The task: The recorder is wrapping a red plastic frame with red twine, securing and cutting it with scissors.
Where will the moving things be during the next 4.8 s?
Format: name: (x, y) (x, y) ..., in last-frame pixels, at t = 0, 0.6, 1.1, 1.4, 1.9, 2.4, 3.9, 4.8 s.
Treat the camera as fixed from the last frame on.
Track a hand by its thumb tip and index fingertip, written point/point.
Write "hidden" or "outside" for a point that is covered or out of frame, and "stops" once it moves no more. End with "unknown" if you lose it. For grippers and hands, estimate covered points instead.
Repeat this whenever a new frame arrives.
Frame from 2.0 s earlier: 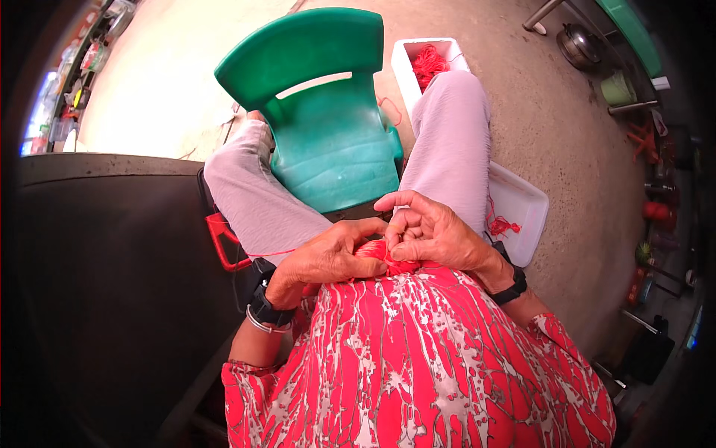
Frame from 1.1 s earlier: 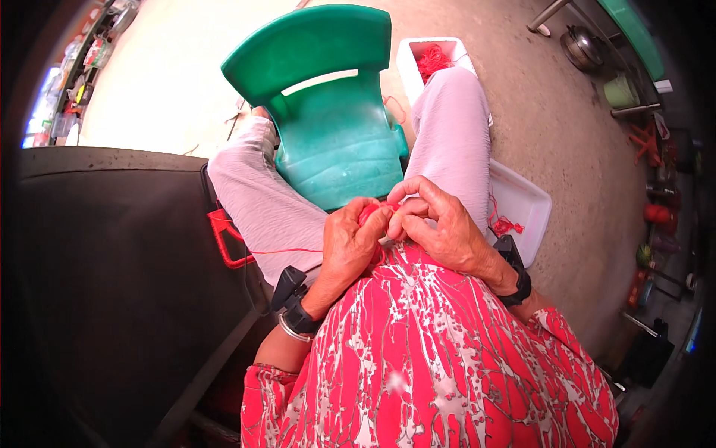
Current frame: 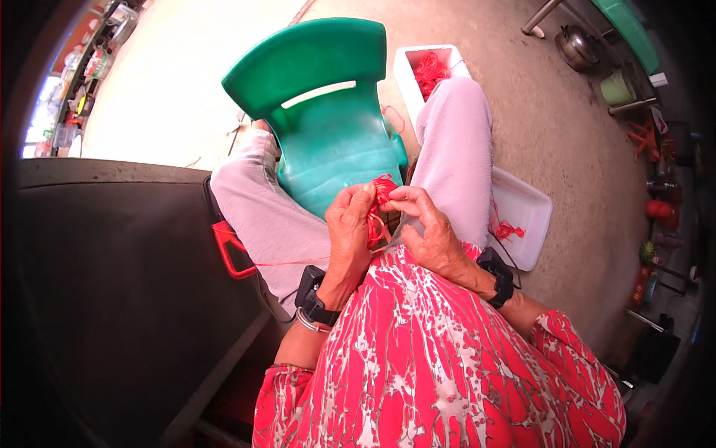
bundle of red twine: (379, 205) (381, 201) (383, 188) (381, 195) (389, 198) (390, 198) (434, 163) (525, 156)
black frame partly wrapped in red twine: (226, 236) (226, 236) (226, 236) (226, 236) (226, 236) (226, 236) (226, 236) (252, 222)
left hand: (365, 184)/(372, 186) (393, 202)/(385, 197) (373, 175)/(375, 181) (367, 180)/(381, 185) (379, 184)/(399, 198) (376, 186)/(401, 194) (225, 285)/(218, 279) (231, 247)/(219, 250)
right hand: (411, 226)/(399, 194) (417, 220)/(402, 182) (414, 224)/(398, 188) (411, 229)/(401, 197) (422, 213)/(413, 185) (428, 214)/(421, 179) (430, 138)/(430, 141) (520, 135)/(520, 136)

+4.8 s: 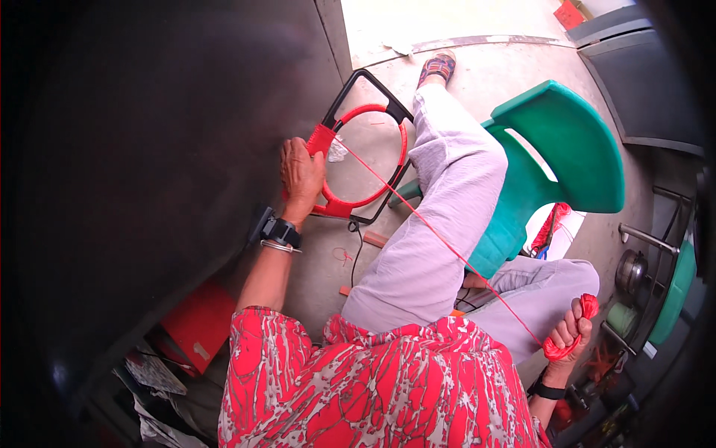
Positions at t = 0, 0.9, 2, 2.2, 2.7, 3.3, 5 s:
bundle of red twine: (573, 328) (556, 296) (555, 277) (543, 291) (522, 310) (516, 320) (508, 288)
black frame partly wrapped in red twine: (360, 151) (378, 88) (484, 207) (475, 206) (474, 221) (478, 228) (439, 229)
left hand: (320, 151)/(304, 140) (323, 176)/(319, 160) (529, 269)/(526, 271) (516, 258)/(512, 265) (510, 272)/(505, 273) (505, 283)/(499, 283) (497, 273)/(494, 271)
right hand: (583, 320)/(580, 316) (566, 287)/(564, 284) (560, 262)/(557, 244) (541, 281)/(536, 264) (514, 307)/(511, 300) (504, 317)/(505, 306) (497, 286)/(497, 279)

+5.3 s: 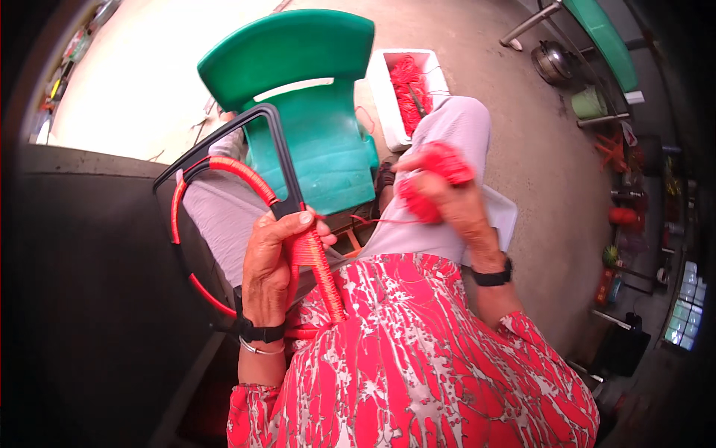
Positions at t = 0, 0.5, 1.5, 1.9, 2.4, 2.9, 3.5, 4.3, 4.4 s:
bundle of red twine: (433, 181) (567, 201) (501, 202) (521, 166) (447, 133) (278, 174) (246, 205) (247, 197) (240, 205)
left hand: (308, 215)/(310, 213) (299, 213)/(304, 213) (276, 210)/(286, 216) (265, 199)/(289, 204) (267, 218)/(273, 213) (273, 215)/(275, 201) (252, 214)/(251, 207) (271, 222)/(245, 200) (265, 219)/(248, 200)
right hand: (414, 177)/(407, 168) (602, 181)/(589, 181) (517, 198)/(509, 186) (537, 162)/(525, 143) (451, 134)/(437, 100) (295, 187)/(288, 178) (339, 215)/(337, 223) (260, 209)/(250, 186) (241, 207)/(245, 191)

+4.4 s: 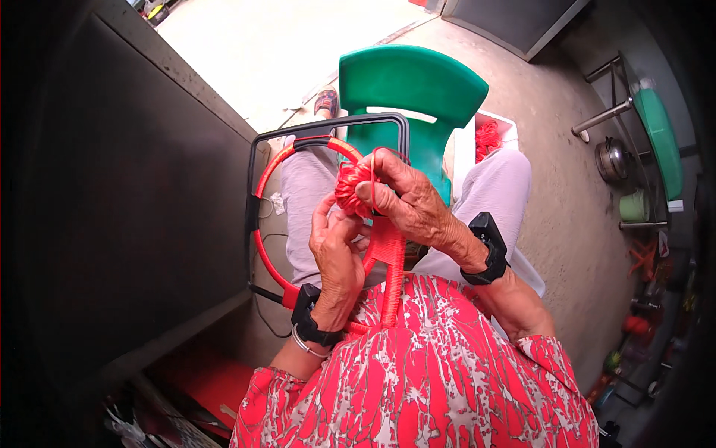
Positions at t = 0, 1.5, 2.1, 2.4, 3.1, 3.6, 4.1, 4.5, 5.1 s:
bundle of red twine: (355, 189) (436, 240) (545, 234) (548, 251) (586, 244) (584, 236) (585, 252) (571, 258) (550, 265)
black frame partly wrapped in red twine: (324, 222) (324, 218) (328, 220) (339, 216) (497, 170) (459, 190) (434, 190) (429, 189) (433, 185)
left hand: (351, 216)/(337, 194) (367, 208)/(378, 208) (372, 208)/(397, 207) (396, 216)/(407, 223) (547, 201)/(544, 213) (505, 200)/(507, 215) (476, 177)/(485, 191) (468, 168)/(480, 183) (455, 162)/(471, 174)
right hand: (359, 190)/(360, 180) (418, 227)/(413, 221) (528, 216)/(533, 222) (535, 234)/(538, 236) (601, 223)/(597, 223) (609, 218)/(607, 215) (616, 233)/(608, 244) (600, 235)/(593, 246) (578, 248)/(566, 256)

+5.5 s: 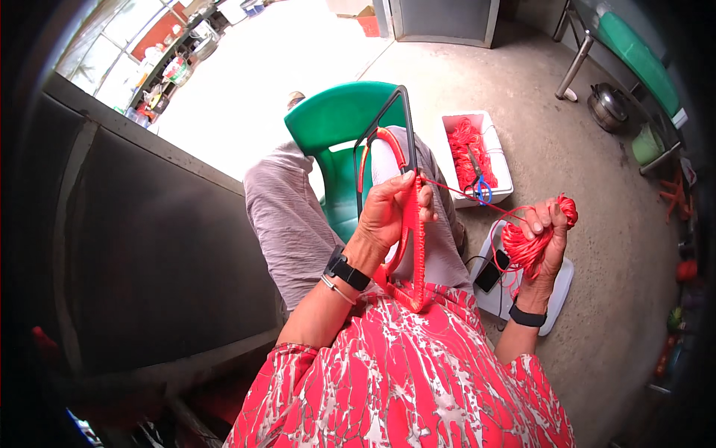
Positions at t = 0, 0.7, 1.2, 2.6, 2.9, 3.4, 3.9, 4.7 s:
bundle of red twine: (536, 235) (536, 228) (557, 227) (490, 216) (494, 194) (502, 193) (438, 152) (391, 158)
black frame partly wrapped in red twine: (390, 199) (376, 196) (389, 201) (386, 203) (386, 201) (393, 208) (394, 205) (390, 200)
left hand: (404, 171)/(421, 179) (392, 159)/(408, 163) (418, 163)/(431, 170) (432, 200)/(450, 204) (438, 199)/(450, 212) (419, 194)/(436, 193) (421, 205)/(417, 189) (375, 181)/(391, 177)
right hand: (559, 203)/(552, 220) (553, 191)/(548, 205) (573, 191)/(569, 200) (465, 214)/(463, 213) (480, 177)/(489, 191) (481, 188)/(485, 180) (419, 189)/(407, 173) (438, 181)/(434, 176)

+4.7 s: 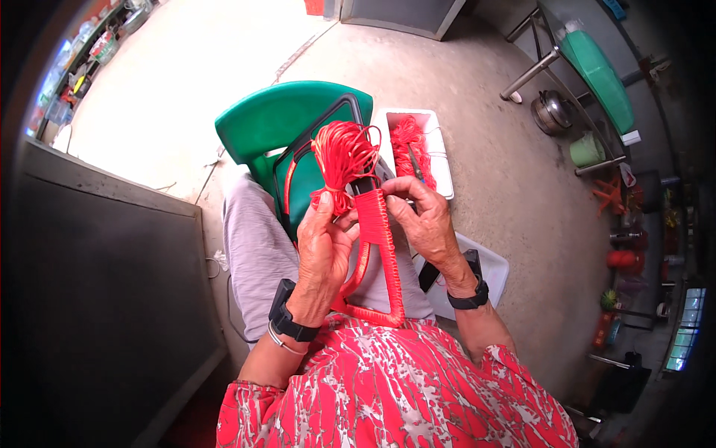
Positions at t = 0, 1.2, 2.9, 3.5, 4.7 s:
bundle of red twine: (340, 168) (409, 190) (455, 223) (495, 314) (447, 241)
black frame partly wrapped in red twine: (339, 215) (345, 216) (335, 215) (369, 231) (365, 225)
left hand: (323, 194)/(339, 188) (342, 214)/(365, 209) (336, 231)/(357, 220) (389, 216)/(420, 220) (404, 212)/(395, 200)
right hand: (391, 198)/(386, 191) (426, 205)/(422, 178) (418, 228)/(429, 227) (464, 371)/(487, 339) (425, 225)/(425, 216)

